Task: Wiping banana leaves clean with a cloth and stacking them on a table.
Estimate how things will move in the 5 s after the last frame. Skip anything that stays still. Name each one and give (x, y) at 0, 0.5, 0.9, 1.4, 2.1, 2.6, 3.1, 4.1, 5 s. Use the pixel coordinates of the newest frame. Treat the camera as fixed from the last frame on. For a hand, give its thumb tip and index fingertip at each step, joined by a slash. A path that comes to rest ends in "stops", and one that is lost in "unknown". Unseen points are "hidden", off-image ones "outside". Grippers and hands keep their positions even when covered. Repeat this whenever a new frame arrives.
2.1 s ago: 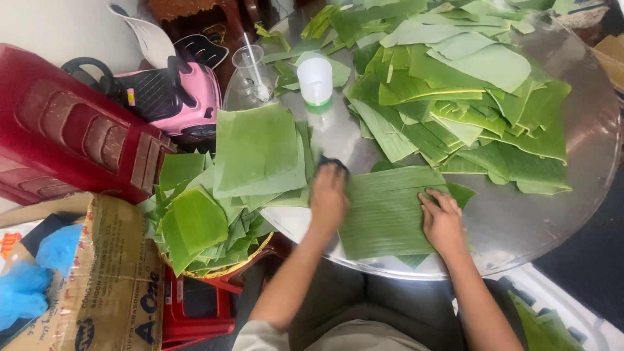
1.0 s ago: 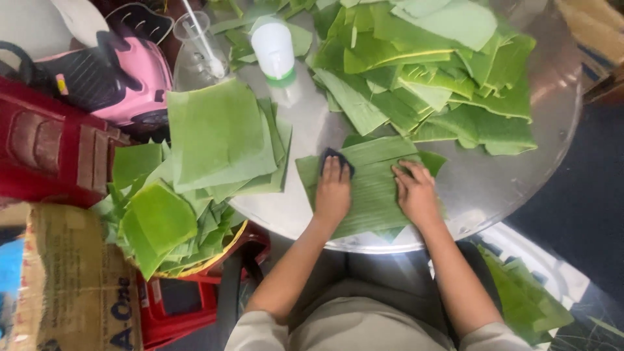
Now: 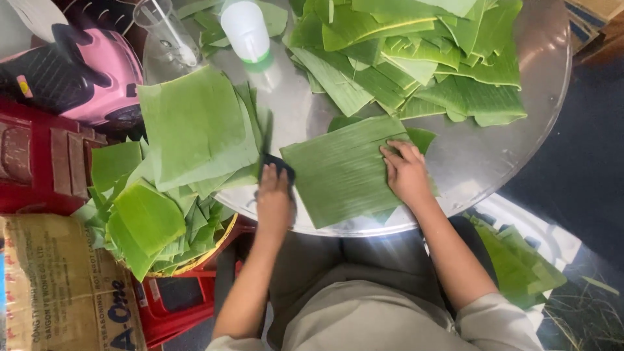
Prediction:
dark blue cloth: (277, 172) (390, 212) (325, 187) (397, 128) (399, 189) (345, 146) (324, 217) (456, 169) (451, 170)
square banana leaf with dark glossy face: (346, 171) (356, 169) (356, 169) (352, 170) (355, 175) (357, 187) (360, 182) (193, 108) (194, 109)
left hand: (285, 194)/(286, 174) (378, 249)/(374, 217) (325, 235)/(320, 218) (308, 227)/(317, 223) (277, 144)/(281, 146) (288, 172)/(289, 172) (286, 174)/(287, 173) (181, 171)/(178, 167) (370, 30)/outside
right hand: (385, 159)/(380, 151) (402, 204)/(392, 179) (301, 203)/(296, 175) (386, 130)/(392, 117) (396, 200)/(394, 179) (339, 154)/(335, 142) (325, 231)/(316, 209) (448, 178)/(459, 164) (443, 181)/(448, 166)

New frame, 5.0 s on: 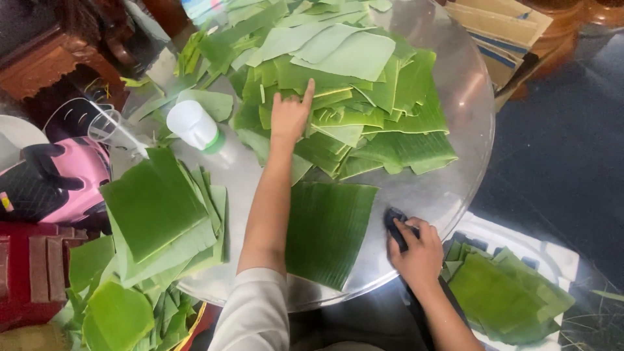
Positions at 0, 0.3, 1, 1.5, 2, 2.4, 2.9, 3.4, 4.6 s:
dark blue cloth: (400, 226) (401, 228) (293, 249) (284, 209) (303, 208) (295, 257) (292, 254) (354, 208) (385, 210)
banana leaf with two holes: (310, 95) (317, 86) (304, 249) (309, 250) (308, 252) (307, 230) (309, 237) (310, 242) (298, 241)
left hand: (298, 109)/(310, 83) (293, 82)/(293, 90) (262, 282)/(258, 274) (253, 285)/(258, 277) (255, 285)/(255, 272) (254, 270)/(258, 256) (286, 283)/(253, 255) (284, 286)/(253, 258) (205, 244)/(205, 240)
right hand: (394, 239)/(395, 224) (397, 239)/(399, 222) (289, 256)/(281, 242) (278, 220)/(266, 206) (299, 220)/(290, 205) (282, 274)/(270, 259) (292, 265)/(282, 251) (353, 220)/(345, 204) (384, 204)/(385, 203)

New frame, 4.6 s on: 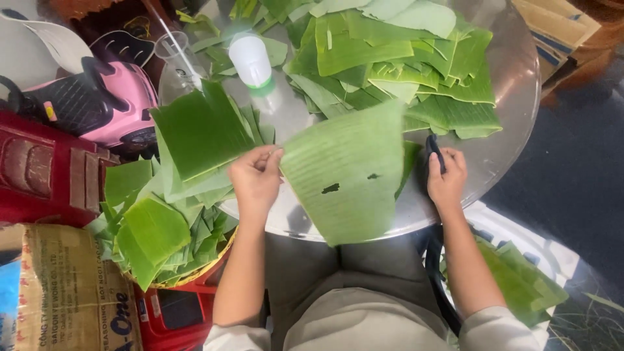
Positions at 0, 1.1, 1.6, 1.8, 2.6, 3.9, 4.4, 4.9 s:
dark blue cloth: (433, 159) (322, 175) (308, 181) (325, 177) (370, 143) (370, 134) (348, 148) (324, 166)
banana leaf with two holes: (347, 175) (339, 185) (342, 189) (342, 187) (343, 195) (341, 194) (342, 197) (336, 188)
left hand: (277, 151)/(278, 148) (302, 208)/(283, 183) (313, 216)/(282, 183) (312, 215)/(280, 184) (313, 218)/(280, 184) (310, 220)/(280, 190) (312, 219)/(278, 183) (315, 220)/(277, 192)
right hand: (435, 152)/(433, 154) (306, 190)/(289, 188) (302, 189)/(287, 189) (300, 201)/(292, 191) (360, 151)/(361, 147) (360, 145)/(359, 136) (338, 160)/(339, 157) (320, 181)/(314, 174)

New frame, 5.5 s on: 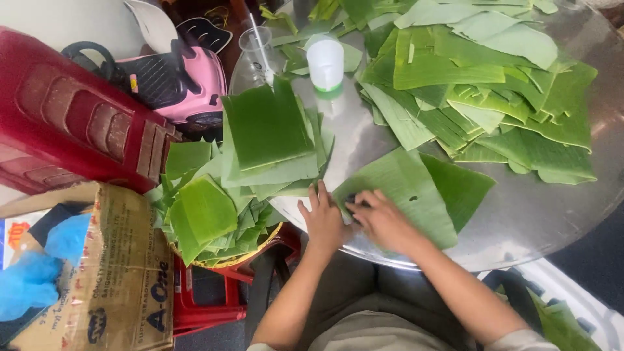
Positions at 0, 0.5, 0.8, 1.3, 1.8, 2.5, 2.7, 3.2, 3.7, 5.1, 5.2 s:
dark blue cloth: (359, 205) (395, 234) (414, 256) (387, 234) (384, 226) (432, 209) (411, 207) (411, 213) (406, 213) (388, 225) (394, 237)
left hand: (359, 231)/(329, 197) (360, 242)/(331, 197) (364, 233)/(330, 195) (363, 227)/(353, 210) (363, 238)/(354, 207) (384, 252)/(352, 206) (382, 253)/(351, 207) (383, 253)/(354, 205) (383, 254)/(351, 206) (379, 254)/(351, 207) (373, 249)/(351, 206)
right hand: (357, 222)/(352, 215) (375, 244)/(364, 239) (394, 267)/(384, 261) (383, 237)/(373, 233) (384, 228)/(379, 229) (424, 222)/(421, 214) (403, 221)/(398, 209) (396, 221)/(388, 207) (392, 220)/(387, 214) (379, 226)/(376, 218) (370, 238)/(367, 228)

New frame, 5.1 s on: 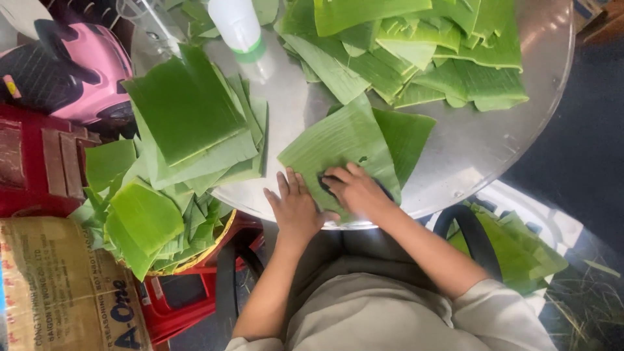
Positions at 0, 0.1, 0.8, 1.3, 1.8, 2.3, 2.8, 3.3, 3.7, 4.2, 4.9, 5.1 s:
dark blue cloth: (338, 185) (346, 197) (359, 201) (384, 176) (365, 198) (414, 163) (385, 158) (433, 148) (429, 147) (426, 146) stops
banana leaf with two holes: (343, 158) (345, 159) (343, 160) (345, 165) (344, 164) (347, 164) (346, 166) (354, 165) (250, 123) (192, 119) stops
bright green rectangular banana leaf: (371, 10) (371, 10) (371, 10) (371, 10) (371, 10) (371, 10) (371, 10) (371, 10) (371, 10) (371, 10) outside outside
left hand: (335, 217)/(298, 176) (328, 213)/(297, 175) (339, 217)/(299, 176) (337, 223)/(300, 177) (336, 222)/(300, 177) (337, 222)/(300, 177) (336, 224)/(302, 177) (300, 157)/(296, 142) (189, 145)/(186, 130) (298, 116)/(288, 99) (358, 35)/(373, 1) (360, 21)/(364, 12)
right hand: (330, 189)/(325, 181) (323, 204)/(318, 194) (347, 210)/(343, 206) (382, 185)/(378, 181) (350, 203)/(340, 197) (405, 173)/(403, 164) (385, 169)/(377, 160) (433, 145)/(430, 136) (431, 150)/(428, 138) (427, 152)/(426, 137) stops

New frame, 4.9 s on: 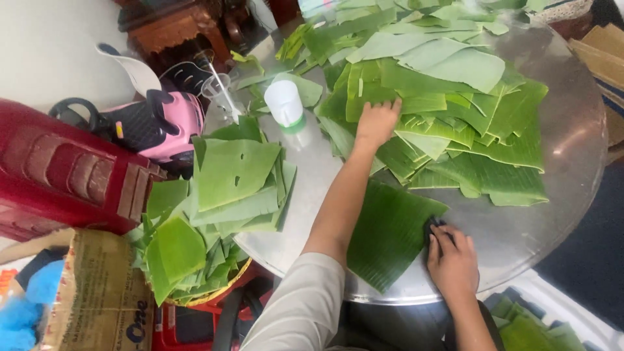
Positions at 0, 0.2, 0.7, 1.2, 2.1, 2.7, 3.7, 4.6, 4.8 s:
dark blue cloth: (435, 233) (435, 231) (439, 233) (447, 247) (435, 258) (423, 319) (336, 234) (323, 225) (331, 223)
bright green rectangular banana leaf: (392, 92) (392, 87) (375, 80) (335, 231) (336, 232) (352, 249) (376, 236) (368, 234) (367, 232)
left hand: (384, 123)/(399, 98) (387, 112)/(391, 106) (336, 85)/(352, 85) (279, 244)/(288, 229) (296, 277)/(302, 260) (313, 257)/(316, 236) (312, 231)/(317, 216) (307, 245)/(304, 234) (304, 245)/(302, 234)
right hand: (432, 239)/(433, 226) (433, 238)/(434, 226) (440, 237)/(439, 227) (454, 235)/(451, 230) (436, 238)/(434, 232) (419, 281)/(409, 258) (324, 244)/(325, 233) (320, 233)/(311, 226) (320, 234)/(311, 224)

